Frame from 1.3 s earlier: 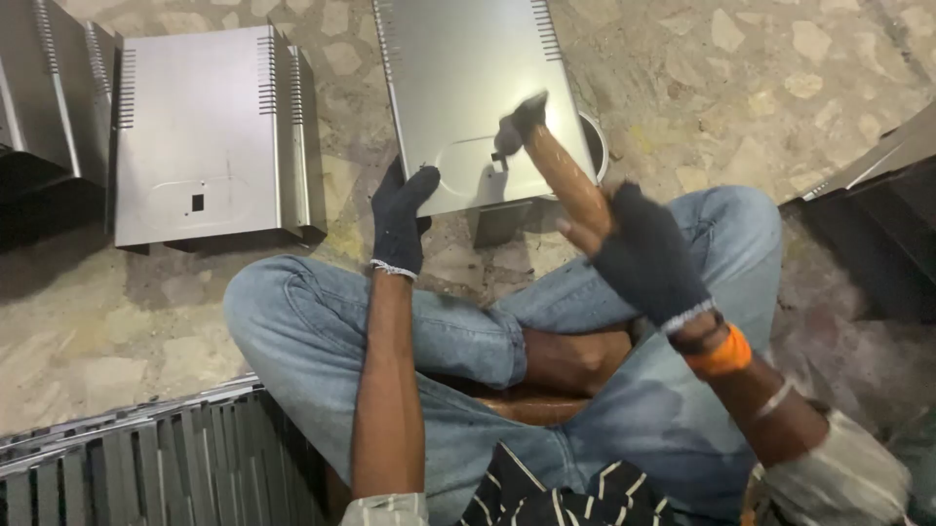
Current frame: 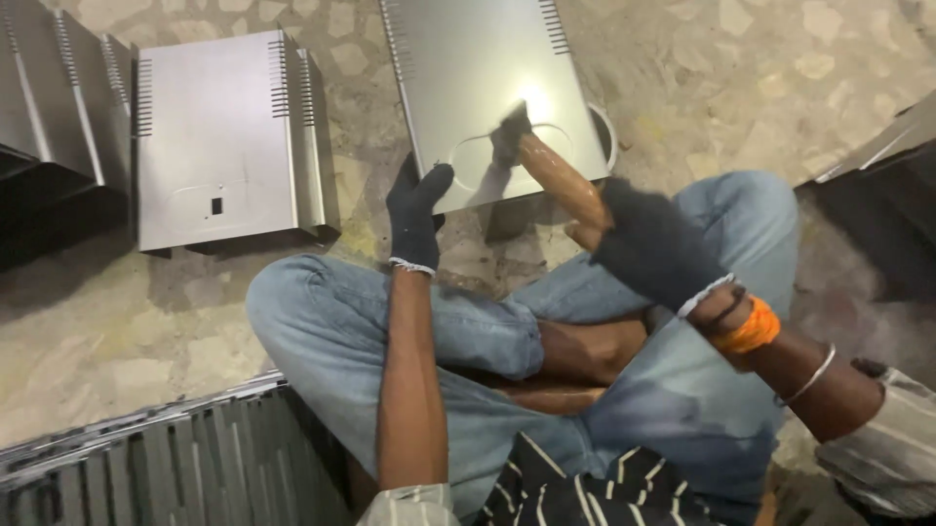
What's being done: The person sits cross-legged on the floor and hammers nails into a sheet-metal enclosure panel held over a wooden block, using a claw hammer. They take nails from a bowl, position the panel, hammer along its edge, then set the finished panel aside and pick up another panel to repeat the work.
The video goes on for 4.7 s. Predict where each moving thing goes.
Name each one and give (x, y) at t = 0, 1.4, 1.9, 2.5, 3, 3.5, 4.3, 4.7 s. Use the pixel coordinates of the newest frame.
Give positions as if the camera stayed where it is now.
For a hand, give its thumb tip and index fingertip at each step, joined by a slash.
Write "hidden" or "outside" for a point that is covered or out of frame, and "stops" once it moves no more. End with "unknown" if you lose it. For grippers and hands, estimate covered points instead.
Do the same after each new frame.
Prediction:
wooden-handled hammer: (563, 183) (648, 138) (535, 88) (527, 99) (519, 110) stops
vented sheet-metal enclosure panel: (490, 88) (497, 100) (357, 65) (376, 65) (224, 77) (198, 145) stops
left hand: (445, 170)/(431, 141) (434, 186)/(439, 157) (344, 215)/(377, 191) (333, 206)/(335, 188) (327, 138)/(282, 87) (262, 189)/(242, 150) (394, 176)/(396, 153) (487, 246)/(463, 177)
right hand: (577, 231)/(606, 208) (617, 158)/(645, 164) (549, 125)/(555, 97) (461, 39)/(453, 53) (324, 63)/(281, 77) (269, 127)/(275, 136) (480, 122)/(480, 107) (532, 190)/(535, 181)

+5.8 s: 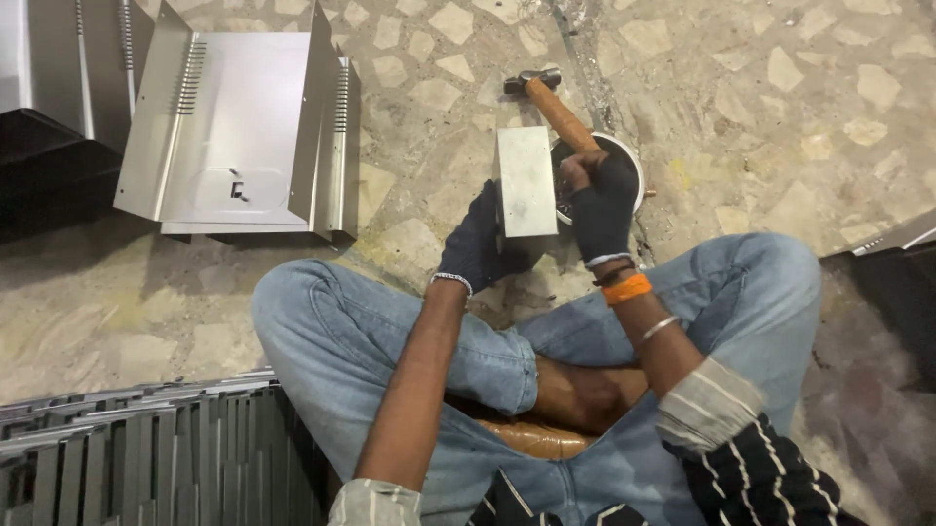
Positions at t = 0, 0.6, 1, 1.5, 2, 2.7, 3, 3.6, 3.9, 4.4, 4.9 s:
vented sheet-metal enclosure panel: hidden hidden hidden hidden hidden hidden hidden outside outside outside (702, 83)
small metal nail: hidden (529, 212) (510, 215) (517, 221) (517, 221) (517, 221) (517, 221) (517, 221) (517, 221) (517, 221) hidden
small metal nail: hidden hidden hidden hidden (523, 167) (526, 174) (551, 188) (551, 188) (551, 188) (551, 188) hidden
left hand: (530, 263)/(490, 184) (527, 265)/(486, 181) (526, 264)/(483, 182) (527, 264)/(485, 181) (533, 260)/(486, 175) (545, 254)/(492, 160) (553, 207)/(523, 145) outside (881, 272)/(897, 220) (735, 172)/(764, 107) (601, 73)/(569, 33)
right hand: (564, 170)/(567, 171) (541, 204)/(534, 201) (513, 215)/(526, 213) (538, 206)/(559, 201) (542, 179)/(536, 169) (538, 180)/(537, 161) (635, 191)/(647, 169) outside outside outside (785, 162)/(838, 105)

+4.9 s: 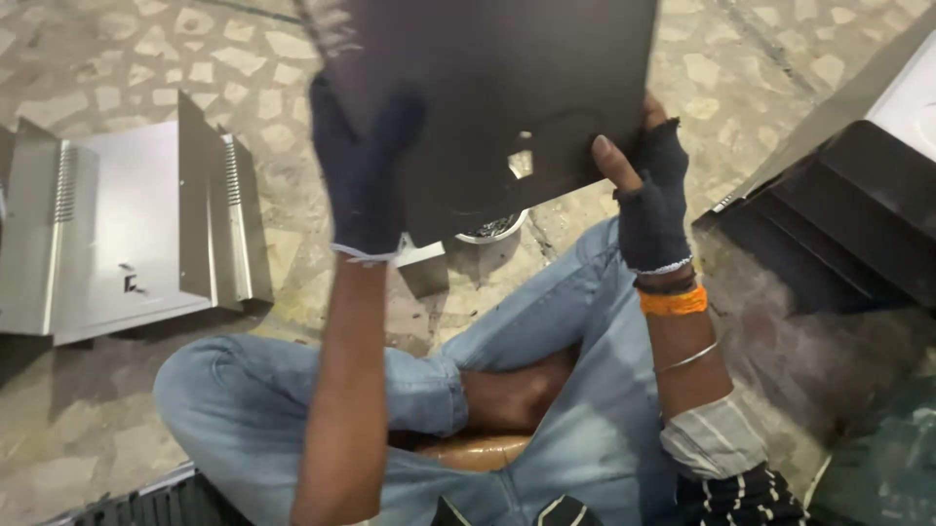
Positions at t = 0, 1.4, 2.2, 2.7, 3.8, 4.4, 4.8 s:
vented sheet-metal enclosure panel: (490, 95) (367, 156) (371, 154) (373, 153) (378, 153) stops
left hand: (409, 101)/(377, 71) (322, 212)/(314, 176) (326, 212)/(321, 181) (327, 210)/(323, 182) (332, 209)/(325, 180) (335, 209)/(329, 179) (340, 210)/(332, 177)
right hand: (596, 143)/(625, 87) (479, 227)/(493, 182) (480, 223)/(495, 179) (481, 220)/(496, 180) (484, 220)/(498, 181) (490, 212)/(499, 179) (485, 176)/(490, 169)

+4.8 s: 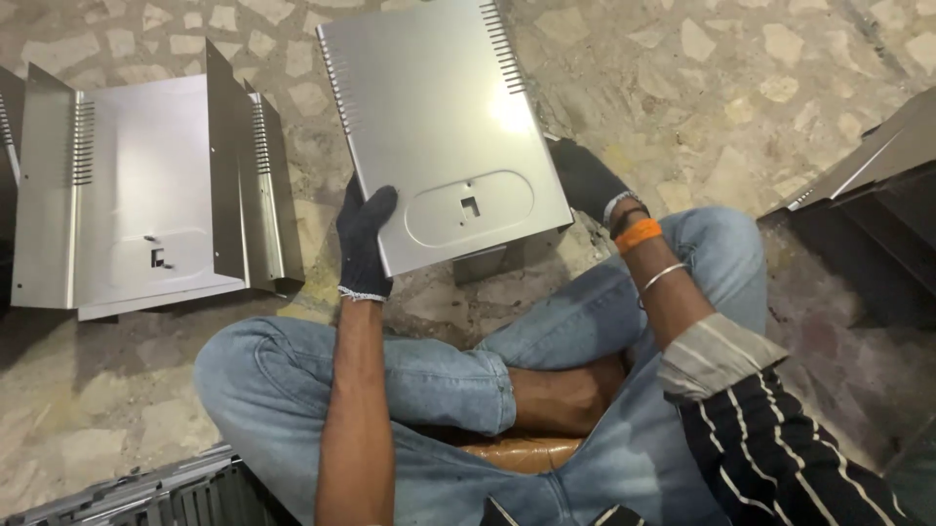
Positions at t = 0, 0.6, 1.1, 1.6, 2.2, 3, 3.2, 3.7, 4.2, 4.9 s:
wooden-handled hammer: hidden (587, 77) (582, 205) (552, 224) (551, 226) (628, 158) (788, 164) (813, 163) (566, 225) (690, 135)
vented sheet-metal enclosure panel: (439, 134) (440, 130) (435, 134) (431, 136) (441, 136) (441, 136) (445, 135) (452, 134) (453, 138) (460, 136)
left hand: (388, 194)/(379, 158) (386, 189)/(376, 155) (386, 192)/(377, 157) (388, 192)/(377, 156) (395, 193)/(386, 161) (398, 193)/(392, 167) (402, 191)/(396, 167) (409, 191)/(400, 166) (412, 191)/(403, 166) (415, 192)/(402, 158)
right hand: (536, 164)/(540, 156) (591, 144)/(591, 141) (559, 247)/(579, 234) (540, 287)/(560, 259) (534, 280)/(559, 260) (561, 251)/(582, 225) (543, 276)/(568, 256) (533, 288)/(567, 269) (541, 281)/(575, 260) (573, 237)/(609, 220)

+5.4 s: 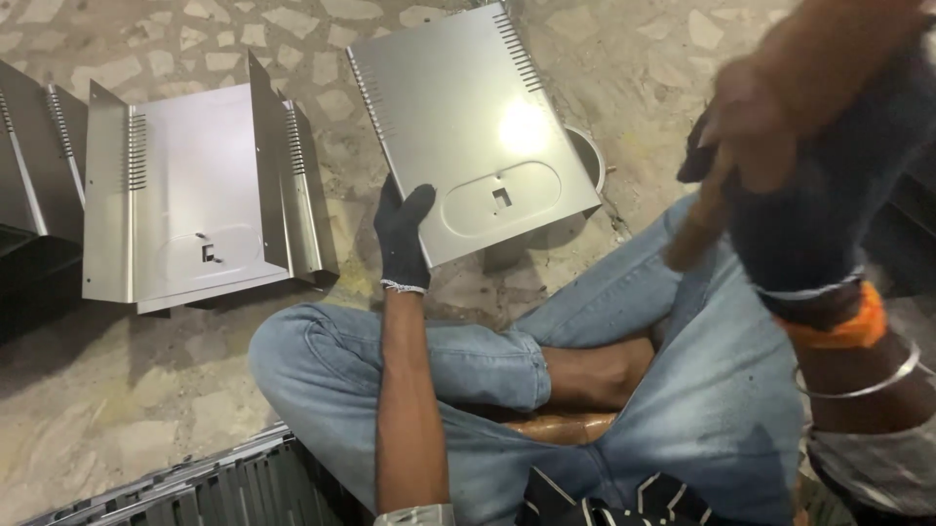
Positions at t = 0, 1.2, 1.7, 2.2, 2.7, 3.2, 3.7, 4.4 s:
wooden-handled hammer: (790, 88) (571, 129) (560, 139) stops
vented sheet-metal enclosure panel: (468, 134) (475, 137) (476, 137) (225, 103) (178, 164) (163, 187) (164, 190) (179, 192)
left hand: (426, 190)/(413, 160) (424, 198)/(421, 177) (411, 203)/(412, 184) (150, 160)/(157, 140) (188, 219)/(136, 215) (170, 265)/(135, 257) (98, 317)/(100, 329) (118, 286)/(108, 296)
right hand: (647, 178)/(670, 169) (562, 140)/(560, 125) (554, 160)/(558, 134) (310, 151)/(335, 112) (243, 234)/(277, 182) (235, 293)/(249, 197) (242, 291)/(208, 213) (271, 278)/(219, 224)

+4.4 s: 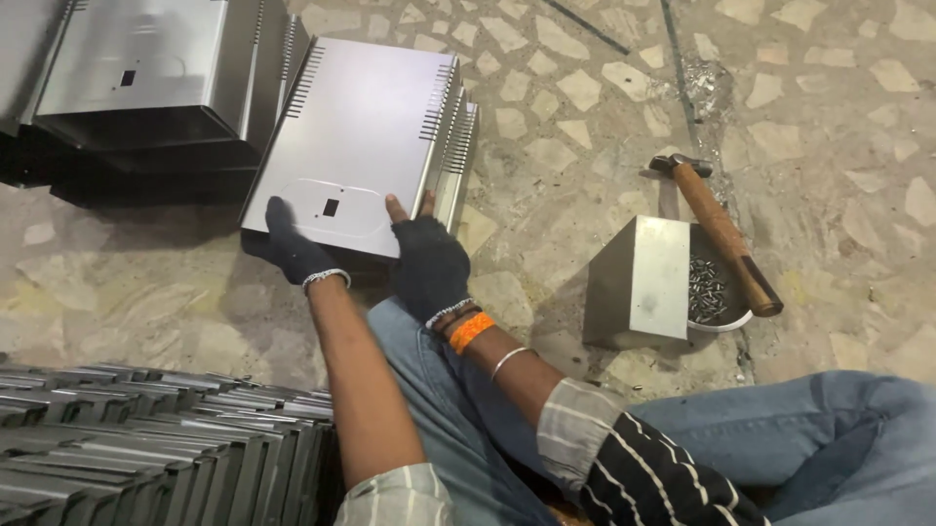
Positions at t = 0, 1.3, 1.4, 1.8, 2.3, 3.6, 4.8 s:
vented sheet-metal enclosure panel: hidden (340, 247) (342, 246) (343, 245) (344, 243) (352, 220) (352, 220)
vented sheet-metal enclosure panel: (358, 143) (367, 136) (369, 135) (370, 130) (370, 119) (372, 111) (372, 111)
left hand: (272, 202)/(259, 206) (276, 193)/(267, 198) (261, 203)/(266, 203) (275, 211)/(298, 177) (282, 208)/(301, 184) (574, 277)/(575, 246) (580, 278)/(575, 248)
right hand: (404, 259)/(387, 193) (419, 246)/(408, 181) (419, 244)/(408, 180) (424, 238)/(411, 177) (423, 228)/(409, 167) (645, 286)/(683, 247) (668, 283)/(679, 268)

